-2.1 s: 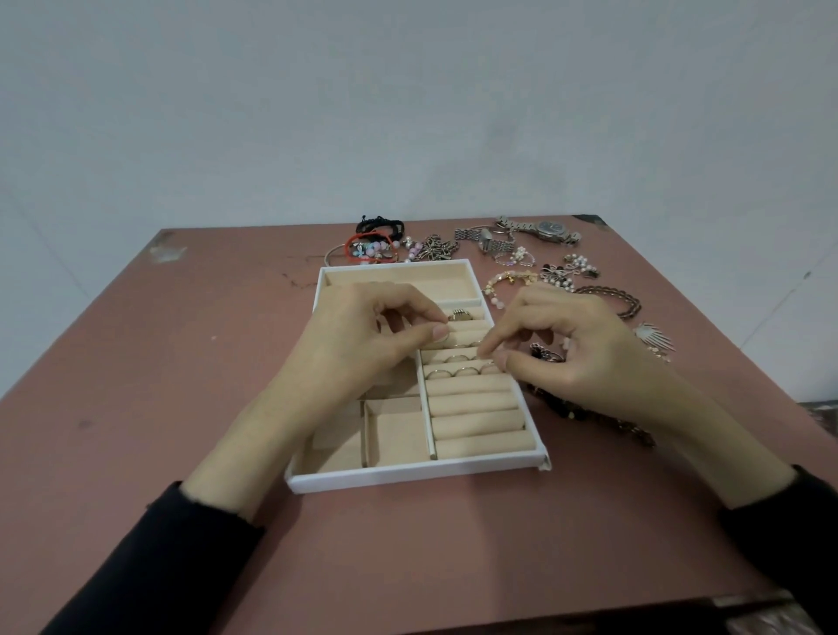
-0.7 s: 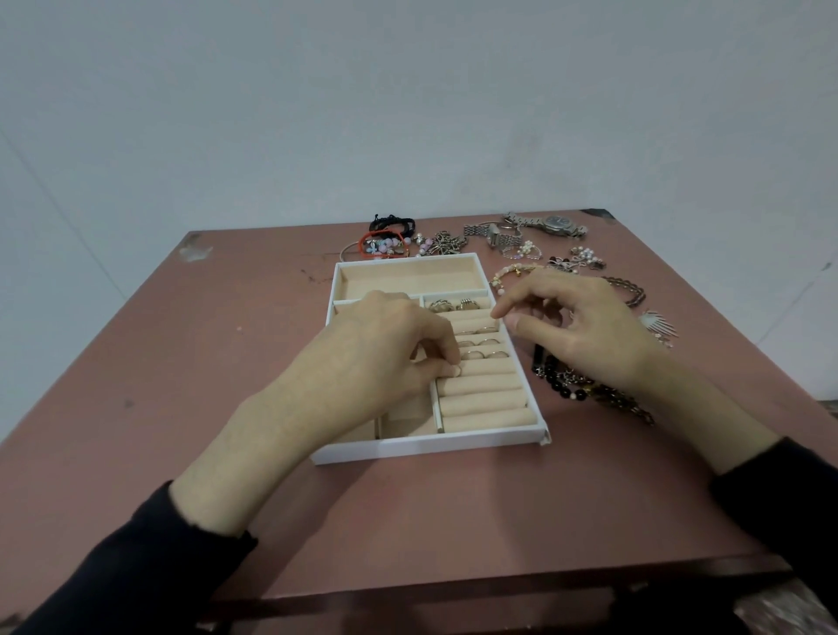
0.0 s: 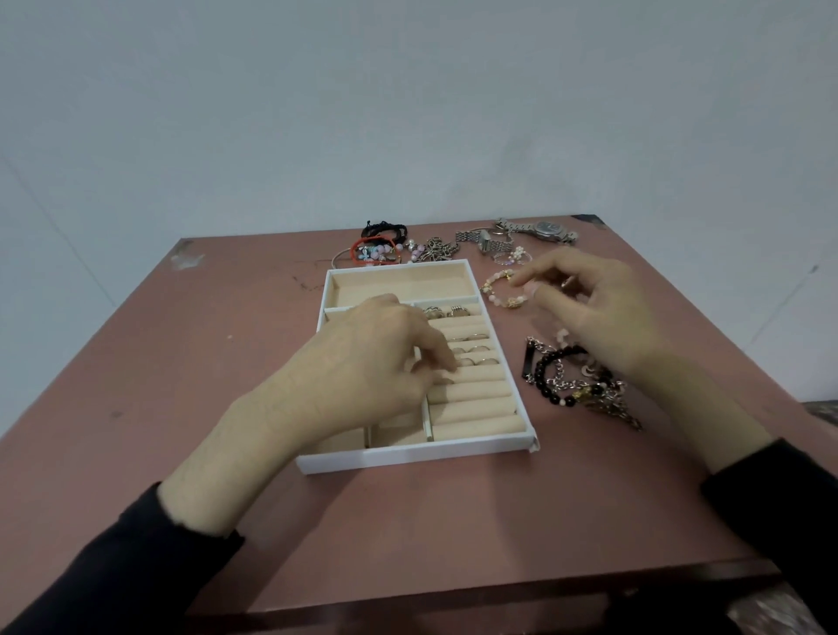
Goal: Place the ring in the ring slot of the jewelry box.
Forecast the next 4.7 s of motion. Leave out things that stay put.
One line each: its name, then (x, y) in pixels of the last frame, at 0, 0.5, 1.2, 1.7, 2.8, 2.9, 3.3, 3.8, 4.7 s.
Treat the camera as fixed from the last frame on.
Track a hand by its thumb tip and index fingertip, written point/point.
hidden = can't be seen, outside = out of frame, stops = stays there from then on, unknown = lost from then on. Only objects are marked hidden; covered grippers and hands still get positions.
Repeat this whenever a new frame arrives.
thin metal ring: hidden hidden hidden hidden (493, 291) (494, 294) (478, 320) (471, 374) (465, 380)
thin metal ring: hidden hidden hidden hidden (544, 300) (545, 297) (507, 314) (490, 336) (488, 371)
left hand: (429, 360)/(465, 369) (539, 288)/(540, 280) (551, 307)/(548, 298) (545, 307)/(547, 293) (509, 296)/(501, 288) (504, 299)/(495, 290) (482, 323)/(478, 321) (480, 368)/(475, 368) (414, 323)/(439, 316)
right hand: (523, 286)/(510, 285) (591, 266)/(576, 265) (603, 285)/(577, 290) (581, 306)/(576, 319) (543, 293)/(544, 288) (542, 292)/(541, 287) (507, 310)/(511, 305) (489, 331)/(505, 332) (490, 367)/(498, 367)

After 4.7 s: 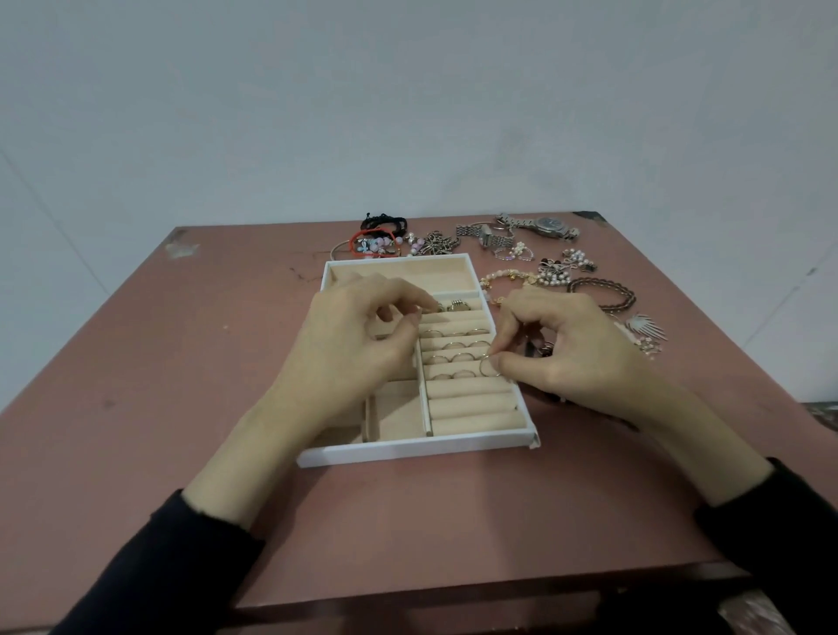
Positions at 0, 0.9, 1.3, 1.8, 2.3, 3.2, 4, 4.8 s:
thin metal ring: hidden hidden hidden hidden hidden (517, 271) (516, 271) (449, 376)
thin metal ring: (563, 317) (563, 317) (563, 317) (563, 317) (560, 317) (555, 318) (554, 315) (488, 348)
left hand: (415, 316)/(441, 309) (400, 310)/(428, 300) (406, 309)/(433, 303) (546, 300)/(558, 286) (565, 323)/(562, 310) (527, 293)/(517, 280) (526, 293)/(517, 281) (457, 380)/(445, 375)
right hand: (491, 363)/(499, 362) (486, 363)/(487, 356) (498, 328)/(500, 327) (579, 264)/(575, 258) (596, 256)/(584, 251) (541, 319)/(554, 318) (539, 318)/(558, 319) (477, 354)/(505, 350)

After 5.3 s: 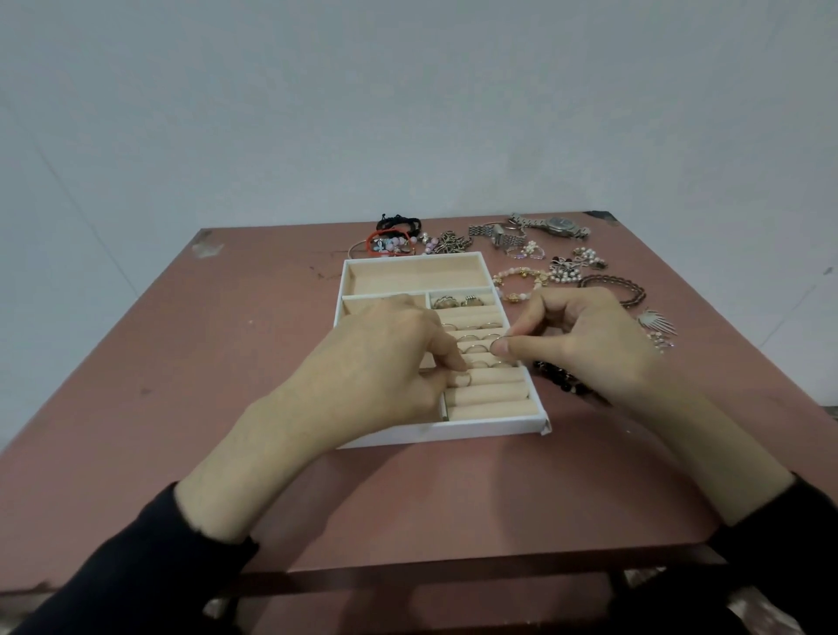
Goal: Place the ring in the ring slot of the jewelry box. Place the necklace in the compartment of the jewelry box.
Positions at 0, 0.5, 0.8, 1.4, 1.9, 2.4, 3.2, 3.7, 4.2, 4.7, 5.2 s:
thin metal ring: (498, 347) (494, 354) (484, 376) stops
left hand: (454, 367)/(475, 364) (430, 351)/(468, 357) (402, 315)/(445, 308) (404, 319)/(443, 314) (407, 322)/(444, 316) (406, 321)/(445, 318) (413, 318)/(452, 314) (583, 298)/(598, 299) (613, 294)/(621, 297) (618, 297)/(607, 287) (602, 292)/(600, 292)
right hand: (490, 351)/(517, 347) (483, 361)/(511, 353) (473, 381)/(500, 374) (482, 375)/(483, 386) (483, 385)/(482, 383) (479, 384)/(480, 385) (489, 340)/(484, 341) (636, 267)/(626, 256) (659, 270)/(636, 256) (657, 266)/(638, 255) (656, 262)/(637, 255)

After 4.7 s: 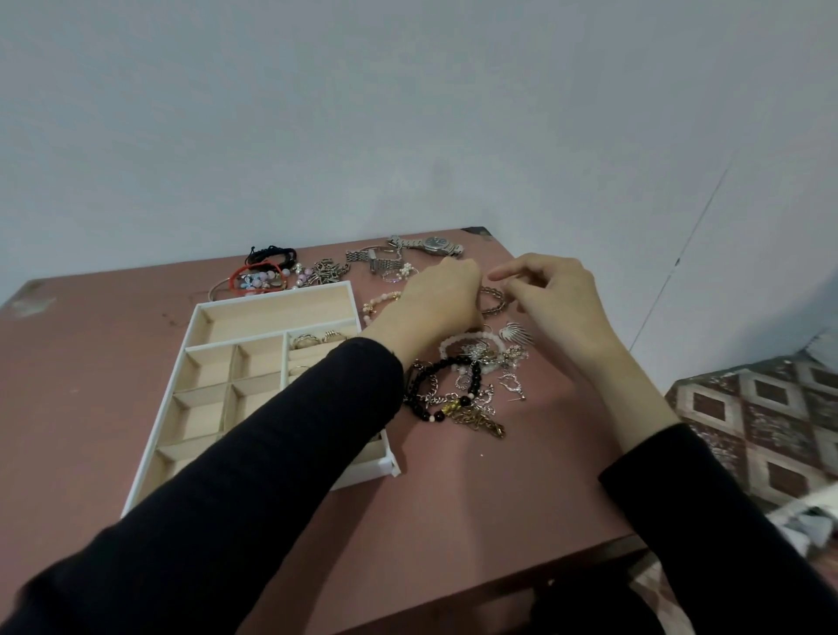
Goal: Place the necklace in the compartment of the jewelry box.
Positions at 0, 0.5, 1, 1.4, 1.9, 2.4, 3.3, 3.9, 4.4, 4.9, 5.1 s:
thin metal ring: hidden hidden hidden hidden hidden hidden (419, 294) (401, 292) (393, 288) (385, 289) (380, 288)
white bead bracelet: (473, 348) (473, 348) (473, 348) (459, 349) (470, 308) (480, 303) (467, 338) (457, 347) stops
left hand: (482, 314)/(474, 304) (468, 310)/(468, 310) (456, 329)/(457, 323) (451, 329)/(449, 312) (442, 328)/(436, 320) (433, 305)/(434, 309) (427, 296)/(429, 295) (409, 299)/(410, 300) (402, 294)/(401, 297) (393, 294)/(392, 295) (388, 293)/(386, 297)
right hand: (506, 282)/(486, 274) (504, 279)/(486, 274) (499, 324)/(468, 335) (457, 348)/(466, 342) (479, 281)/(481, 283) (493, 275)/(488, 277) (469, 311)/(469, 314) (472, 332)/(451, 344) (461, 359)/(451, 357) (429, 298)/(429, 292) (433, 299)/(440, 307)

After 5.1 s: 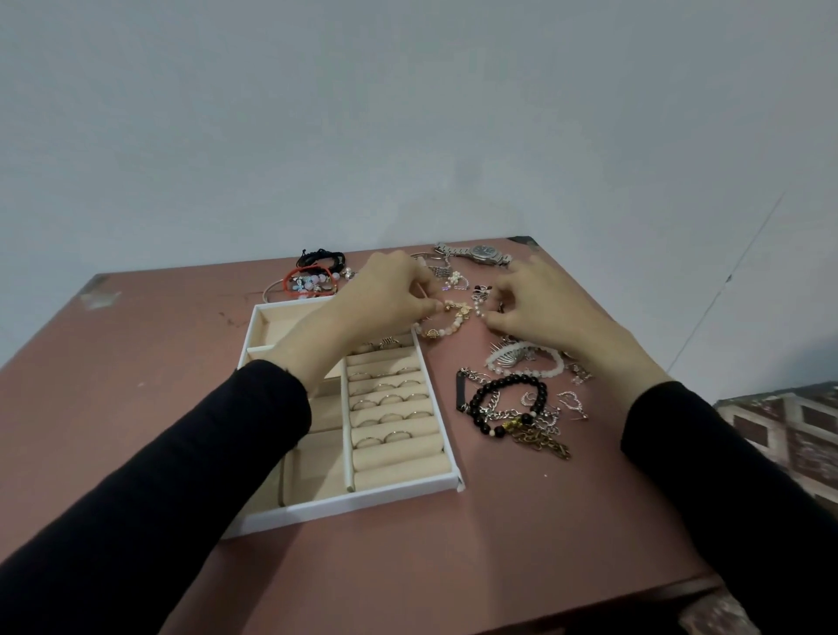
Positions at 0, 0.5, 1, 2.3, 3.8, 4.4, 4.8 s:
thin metal ring: (435, 297) (433, 298) (438, 300) (437, 303) (426, 402) (427, 428) (424, 433)
pearl necklace: (483, 301) (518, 315) (516, 327) (504, 312) (441, 294) (442, 303) (440, 301)
brown bead bracelet: (521, 307) (521, 307) (516, 307) (485, 339) stops
left hand: (444, 303)/(440, 306) (446, 302)/(444, 306) (448, 305)/(448, 311) (449, 308)/(451, 312) (430, 406)/(430, 395) (425, 420)/(439, 411) (422, 420)/(443, 423)
right hand: (485, 310)/(491, 318) (524, 287)/(527, 298) (533, 325)/(528, 325) (510, 304)/(512, 305) (470, 260)/(462, 262) (466, 275)/(457, 277) (466, 275)/(457, 277)

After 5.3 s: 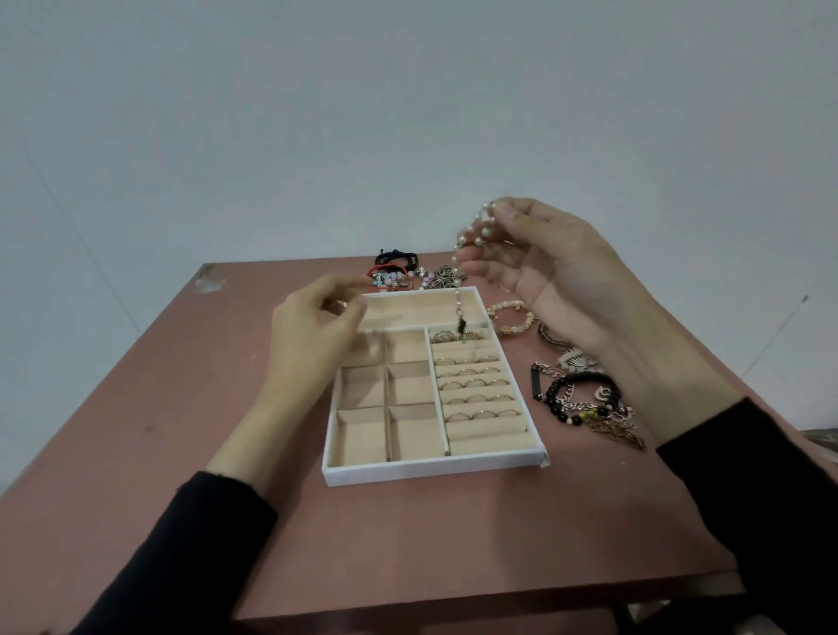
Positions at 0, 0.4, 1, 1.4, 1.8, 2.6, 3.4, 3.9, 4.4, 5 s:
pearl necklace: (473, 238) (354, 281) (358, 340) (361, 355) stops
silver star charm earring: (654, 374) (654, 374) (654, 374) (654, 374) (655, 374) (655, 375) (666, 312) (665, 313) (666, 312) (489, 290)
silver heart earring: (646, 402) (646, 402) (646, 402) (646, 402) (646, 402) (646, 402) (646, 402) (650, 403) (651, 382) (426, 280)
left hand: (365, 298)/(379, 286) (317, 286)/(330, 275) (321, 281)/(334, 270) (329, 283)/(340, 272) (392, 303)/(409, 291) (624, 345)/(629, 339) (655, 400)/(658, 381) (650, 402)/(647, 390) (650, 382)/(649, 374) (432, 289)/(430, 288)
right hand: (491, 213)/(484, 216) (363, 254)/(360, 259) (360, 316)/(359, 320) (360, 338)/(358, 342) (476, 311)/(464, 314) (653, 384)/(657, 370) (660, 310)/(676, 302) (657, 311)/(672, 303) (660, 310)/(674, 302) (489, 284)/(490, 277)

